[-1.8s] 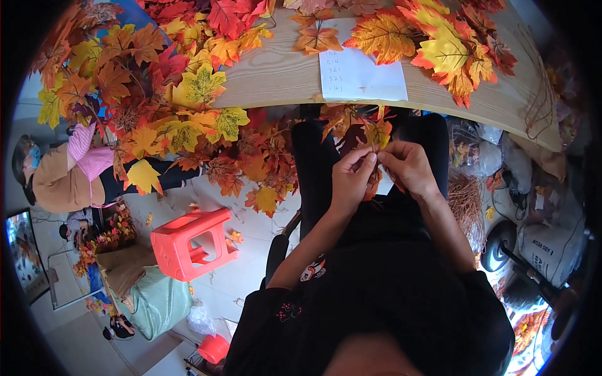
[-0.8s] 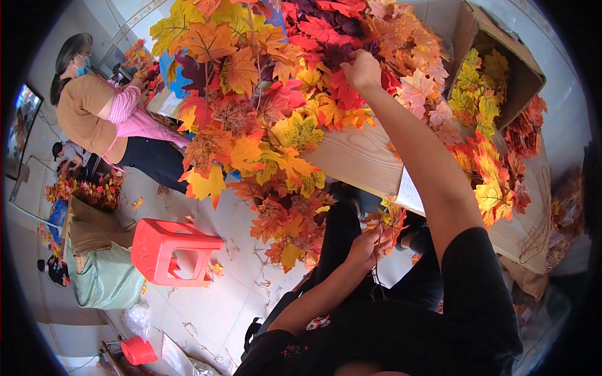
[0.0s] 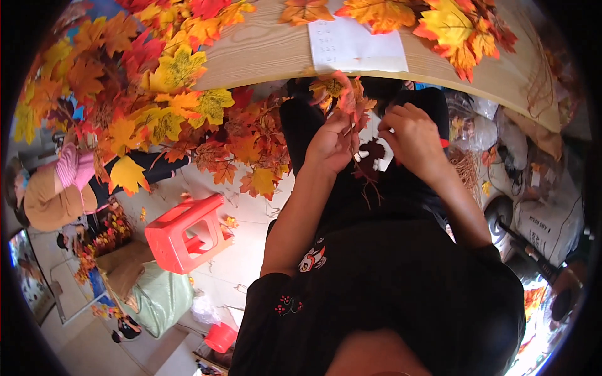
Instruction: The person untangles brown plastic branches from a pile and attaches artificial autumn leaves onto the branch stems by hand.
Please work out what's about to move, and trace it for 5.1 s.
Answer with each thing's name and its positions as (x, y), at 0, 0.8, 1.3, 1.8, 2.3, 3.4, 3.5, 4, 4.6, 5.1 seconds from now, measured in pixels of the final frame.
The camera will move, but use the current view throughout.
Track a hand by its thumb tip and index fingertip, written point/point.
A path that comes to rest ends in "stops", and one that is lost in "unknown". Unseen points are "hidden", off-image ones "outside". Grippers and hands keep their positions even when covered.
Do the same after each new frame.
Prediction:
brown plastic branch with autumn leaves: (350, 108) (361, 122) (362, 116) (370, 125) (372, 115) (352, 117) (336, 113) (354, 109) (356, 111) (369, 120)
pinkish-orange maple leaf: hidden hidden hidden hidden hidden hidden outside (364, 155) (365, 158) (374, 130)
left hand: (345, 114)/(349, 108) (357, 125)/(365, 112) (358, 128)/(363, 117) (364, 133)/(367, 128) (362, 129)/(370, 128) (342, 121)/(348, 121) (330, 118)/(335, 118) (358, 117)/(360, 119) (365, 122)/(365, 123) (361, 135)/(364, 131)
right hand: (385, 132)/(391, 131) (370, 136)/(369, 133) (370, 133)/(367, 131) (371, 134)/(369, 136) (379, 116)/(379, 114) outside outside (375, 131)/(374, 126) (373, 133)/(374, 135) (384, 109)/(386, 106)

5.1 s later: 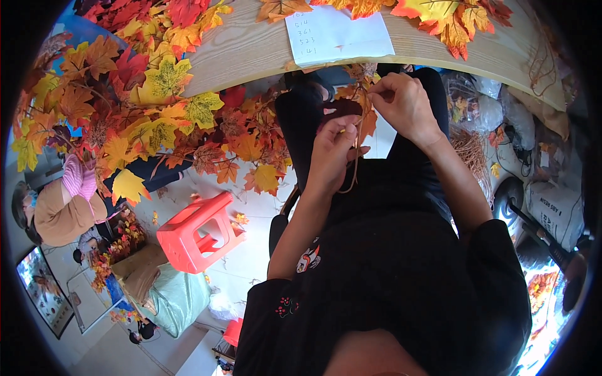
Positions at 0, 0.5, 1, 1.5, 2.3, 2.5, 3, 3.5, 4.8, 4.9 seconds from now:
brown plastic branch with autumn leaves: (361, 108) (360, 118) (362, 106) (350, 105) (360, 102) (361, 100) (368, 100) (356, 113) (354, 97) (354, 97)
rust-red maple leaf: hidden (507, 8) outside hidden (361, 146) (362, 149) (373, 129) hidden hidden hidden
large yellow leaf with red edges: hidden hidden hidden hidden hidden hidden hidden outside (367, 146) (364, 148)
left hand: (353, 125)/(357, 120) (346, 131)/(357, 129) (352, 120)/(358, 115) (336, 110)/(341, 108) (356, 110)/(360, 112) (361, 114)/(364, 116) (369, 122)/(371, 121) (348, 116)/(355, 113) (360, 107)/(362, 111) (361, 109)/(361, 111)
right hand: (376, 96)/(378, 92) (377, 113)/(372, 102) outside (514, 13)/(517, 10) (374, 123)/(373, 119) (372, 125)/(374, 120) (379, 104)/(383, 101) (454, 21)/(453, 14) (384, 125)/(386, 120) (382, 125)/(381, 120)

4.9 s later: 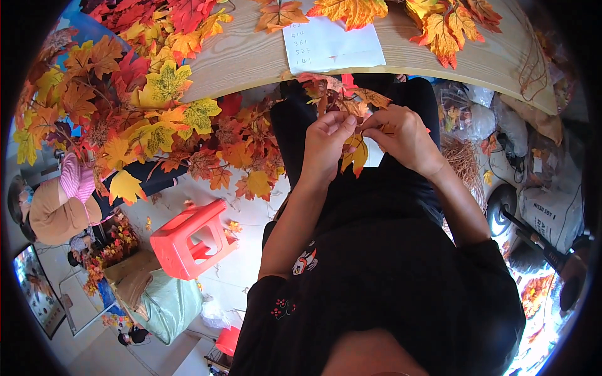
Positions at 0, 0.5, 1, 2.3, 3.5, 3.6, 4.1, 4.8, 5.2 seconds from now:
brown plastic branch with autumn leaves: (346, 105) (348, 105) (351, 107) (352, 124) (346, 121) (345, 120) (340, 119) (325, 120) (342, 107)
large yellow leaf with red edges: (356, 154) (352, 163) (352, 164) (364, 149) (365, 145) (364, 145) (360, 138) (346, 136) (375, 91)
orange maple leaf: hidden hidden hidden hidden outside outside (236, 9) (249, 42) (355, 136)
left hand: (352, 117)/(353, 119) (358, 123)/(359, 124) (359, 124)/(359, 121) (345, 126)/(357, 123) (342, 134)/(346, 131) (341, 134)/(344, 131) (334, 130)/(338, 125) (316, 126)/(322, 124) (340, 115)/(345, 112)
right hand: (372, 133)/(372, 127) (371, 133)/(370, 131) (374, 136)/(372, 133) (334, 60)/(340, 58) outside outside (260, 1)/outside (286, 22)/(287, 15) (375, 124)/(372, 121)

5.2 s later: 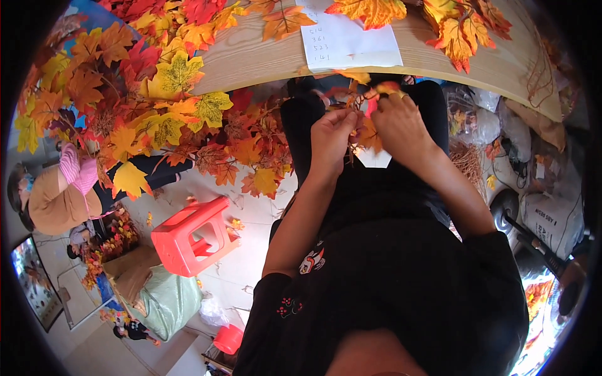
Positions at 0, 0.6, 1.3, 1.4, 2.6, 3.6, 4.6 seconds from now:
brown plastic branch with autumn leaves: (356, 105) (356, 111) (357, 114) (357, 114) (370, 109) (324, 118) (318, 101)
large yellow leaf with red edges: (388, 91) (390, 89) (399, 95) (399, 95) (421, 81) (347, 127) (334, 91)
orange maple leaf: (368, 135) (369, 138) (370, 142) (369, 142) (372, 130) (297, 129) (283, 88)
left hand: (354, 114)/(358, 110) (346, 112)/(352, 108) (350, 115)/(356, 113) (350, 115)/(356, 113) (367, 152)/(371, 142) (312, 115)/(328, 110) (312, 111)/(316, 117)
right hand: (387, 124)/(384, 120) (369, 128)/(367, 115) (367, 128)/(367, 115) (367, 128)/(367, 115) (374, 103)/(377, 97) (350, 97)/(349, 86) outside

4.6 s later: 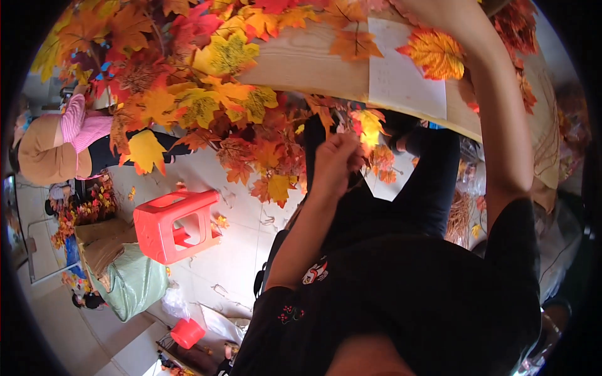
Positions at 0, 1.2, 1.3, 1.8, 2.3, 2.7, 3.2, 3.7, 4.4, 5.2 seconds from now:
brown plastic branch with autumn leaves: (352, 132) (373, 148) (375, 145) (377, 143) (380, 144) (388, 150) (383, 155) (378, 161) (381, 155) (383, 156)
large yellow leaf with red edges: (369, 126) (392, 134) (398, 134) (398, 136) (405, 133) hidden hidden hidden hidden hidden
orange maple leaf: (322, 111) (349, 124) (353, 123) (356, 123) (354, 122) (367, 123) hidden hidden hidden hidden
burgundy-purple maple leaf: hidden (367, 187) (371, 187) (376, 184) (377, 184) (383, 158) (389, 130) (383, 132) (365, 130) (375, 135)
rust-red maple leaf: hidden hidden hidden hidden hidden (524, 94) (517, 80) (517, 82) (401, 190) (401, 192)
left hand: (344, 139)/(347, 145) (371, 154)/(373, 155) (374, 152)/(376, 153) (378, 154)/(380, 154) (378, 159)/(377, 158) (385, 164)/(389, 165) (368, 156)/(376, 157) (363, 158)/(370, 158) (376, 156)/(381, 153) (381, 160)/(385, 160)
right hand: outside (383, 169)/(380, 165) (386, 165)/(382, 164) (388, 165)/(385, 163) (386, 163)/(383, 161) (400, 150)/(403, 148) (518, 65)/(520, 63) (521, 56)/(522, 57) (396, 171)/(396, 166) (390, 170)/(389, 171)

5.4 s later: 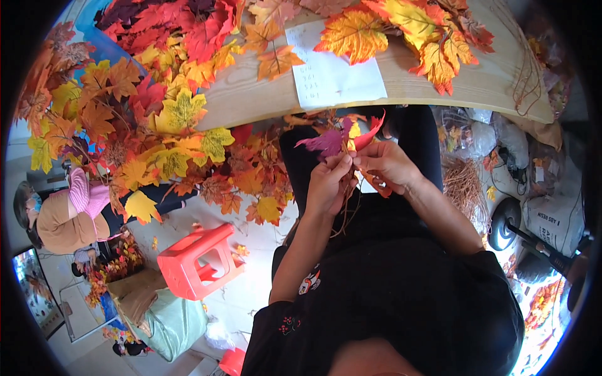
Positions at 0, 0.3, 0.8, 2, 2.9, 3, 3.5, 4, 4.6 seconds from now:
brown plastic branch with autumn leaves: (350, 152) (346, 148) (347, 156) (345, 159) (339, 144) (339, 144) (342, 144) (348, 151) (352, 154)
burgundy-purple maple leaf: (328, 141) (319, 136) (327, 125) (340, 124) (349, 113) (350, 113) (359, 114) (373, 112) (373, 123)
pinkish-orange maple leaf: hidden hidden hidden outside (349, 190) (350, 190) (355, 192) (345, 151) (350, 152)
left hand: (346, 156)/(351, 154) (343, 161)/(346, 157) (339, 165)/(347, 163) (340, 168)/(350, 165) (340, 152)/(342, 154) (341, 152)/(342, 154) (347, 156)/(348, 157) (346, 171)/(353, 170) (336, 170)/(341, 166)
right hand: (355, 159)/(354, 162) (354, 155)/(355, 154) (337, 88)/(338, 81) outside (356, 162)/(356, 160) (356, 162)/(356, 160) (357, 164)/(359, 165) (363, 139)/(366, 136) (407, 66)/(405, 57)

